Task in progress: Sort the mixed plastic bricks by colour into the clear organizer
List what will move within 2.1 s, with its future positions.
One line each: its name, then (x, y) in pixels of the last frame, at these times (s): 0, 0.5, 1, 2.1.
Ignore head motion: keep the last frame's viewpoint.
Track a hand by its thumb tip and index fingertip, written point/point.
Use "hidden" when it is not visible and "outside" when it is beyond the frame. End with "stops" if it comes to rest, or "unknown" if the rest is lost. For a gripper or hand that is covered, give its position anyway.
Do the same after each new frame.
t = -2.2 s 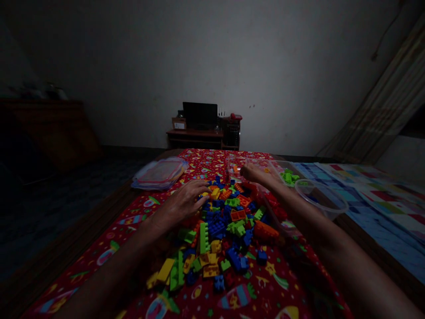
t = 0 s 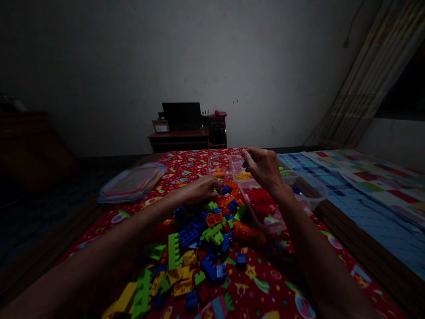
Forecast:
orange brick: (230, 185) (218, 178) hidden hidden
left hand: (218, 196)/(220, 196) (217, 174)/(219, 171) (209, 188)/(206, 190) (224, 183)/(226, 186)
right hand: (243, 152)/(241, 163) (240, 160)/(241, 170) (239, 163)/(240, 172) (240, 164)/(241, 171)

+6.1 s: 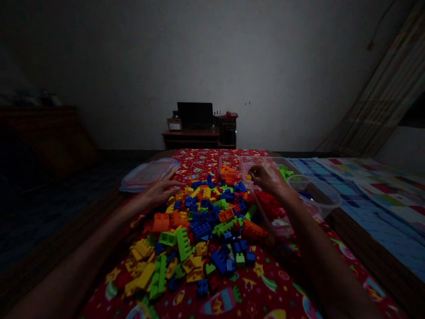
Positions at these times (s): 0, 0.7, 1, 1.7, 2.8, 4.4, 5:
long green brick: (225, 227) (225, 227) (227, 226) (230, 223) (279, 160) hidden hidden
green brick: (250, 213) (250, 213) (250, 213) (250, 213) (250, 213) hidden (281, 162)
right hand: (254, 175)/(250, 178) (227, 222)/(224, 215) (225, 221)/(219, 213) (230, 207)/(232, 207) (276, 157)/(281, 163) (251, 214)/(251, 221) (282, 162)/(279, 162)

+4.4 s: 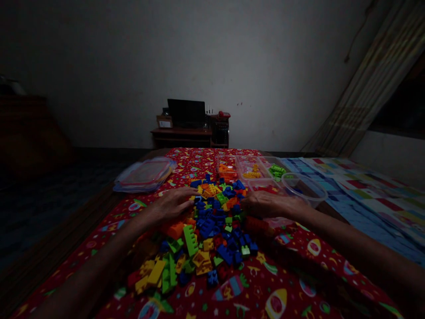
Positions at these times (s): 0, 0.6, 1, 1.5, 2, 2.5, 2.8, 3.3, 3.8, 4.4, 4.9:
large orange brick: (173, 229) (173, 229) (173, 229) (173, 229) (173, 229) (173, 229) (193, 216) (217, 195) (231, 196) hidden hidden
left hand: (197, 201)/(201, 197) (193, 202)/(199, 198) (195, 203)/(198, 199) (195, 203)/(199, 198) (194, 197)/(197, 194) (182, 241)/(185, 211) (197, 217)/(201, 202) (222, 200)/(219, 178) (219, 195)/(222, 184) (206, 200)/(212, 196) (249, 227)/(250, 225)
right hand: (252, 209)/(252, 215) (277, 161)/(274, 161) (280, 175)/(278, 170) (274, 159)/(271, 159) (236, 188)/(234, 192) (252, 180)/(250, 186) (252, 181)/(249, 188) (238, 195)/(232, 192) (236, 197)/(232, 197) (239, 163)/(239, 169) (243, 169)/(241, 176)

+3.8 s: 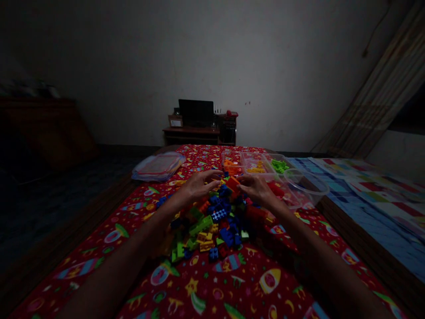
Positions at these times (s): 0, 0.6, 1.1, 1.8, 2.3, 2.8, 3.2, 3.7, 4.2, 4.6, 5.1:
long orange brick: (256, 214) (256, 214) (257, 214) (233, 187) (233, 164) hidden hidden hidden hidden hidden hidden
small orange brick: hidden hidden hidden hidden hidden hidden (204, 189) (210, 187) (224, 183) (234, 161) hidden
small orange brick: hidden hidden hidden hidden hidden hidden hidden hidden hidden (196, 189) (206, 179)
left hand: (222, 182)/(225, 175) (210, 187)/(216, 185) (249, 213)/(249, 213) (229, 179)/(227, 183) (212, 170)/(215, 173) (196, 186)/(198, 183) (203, 195)/(203, 195) (206, 192)/(211, 183) (185, 202)/(194, 196) (193, 192)/(195, 187) (199, 181)/(201, 179)
right hand: (237, 186)/(234, 187) (242, 157)/(242, 163) (245, 161)/(243, 168) (237, 188)/(232, 186) (242, 161)/(241, 166) (233, 170)/(233, 179) (224, 180)/(222, 187) (215, 191)/(208, 183) (219, 184)/(226, 190) (232, 150)/(235, 160) (210, 184)/(212, 186)

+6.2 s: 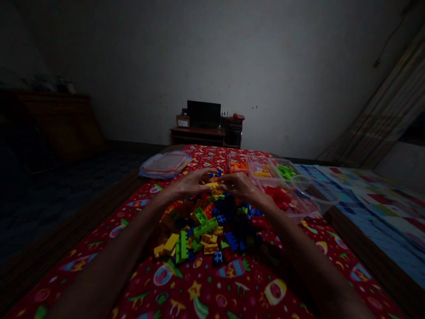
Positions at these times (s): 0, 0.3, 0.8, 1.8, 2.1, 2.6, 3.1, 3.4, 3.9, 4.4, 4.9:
yellow brick: (212, 186) (234, 170) (257, 172) hidden hidden hidden hidden hidden hidden hidden hidden
yellow brick: hidden hidden hidden (240, 165) (258, 170) hidden hidden hidden hidden hidden hidden
yellow brick: hidden hidden hidden hidden (210, 183) (215, 182) (223, 180) (227, 179) (259, 171) hidden hidden
long yellow brick: hidden hidden hidden hidden hidden hidden hidden hidden hidden (194, 180) (205, 182)
left hand: (213, 189)/(218, 174) (208, 181)/(212, 176) (204, 185)/(206, 182) (212, 181)/(212, 180) (212, 188)/(211, 181) (213, 185)/(213, 180) (219, 179)/(219, 174) (221, 177)/(221, 175) (196, 177)/(196, 177) (192, 185)/(187, 188) (203, 185)/(204, 180)
right hand: (220, 187)/(218, 186) (241, 172)/(243, 179) (256, 163)/(256, 171) (246, 170)/(244, 167) (265, 166)/(262, 162) (255, 162)/(250, 167) (233, 181)/(227, 173) (238, 182)/(238, 186) (262, 163)/(264, 168) (222, 181)/(220, 180) (230, 183)/(232, 185)

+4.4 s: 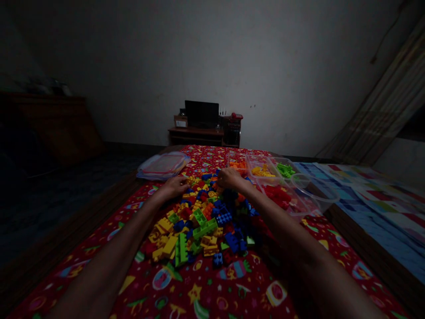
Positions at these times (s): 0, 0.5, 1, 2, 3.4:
small yellow brick: hidden (227, 181) (250, 170) hidden hidden
long yellow brick: (193, 181) (203, 183) (206, 184) (213, 180) hidden
left hand: (190, 186)/(185, 189) (202, 186)/(202, 180) (201, 186)/(205, 179) (213, 182)/(211, 178) (172, 214)/(175, 192)
right hand: (220, 182)/(219, 181) (229, 184)/(231, 185) (247, 170)/(253, 179) unknown

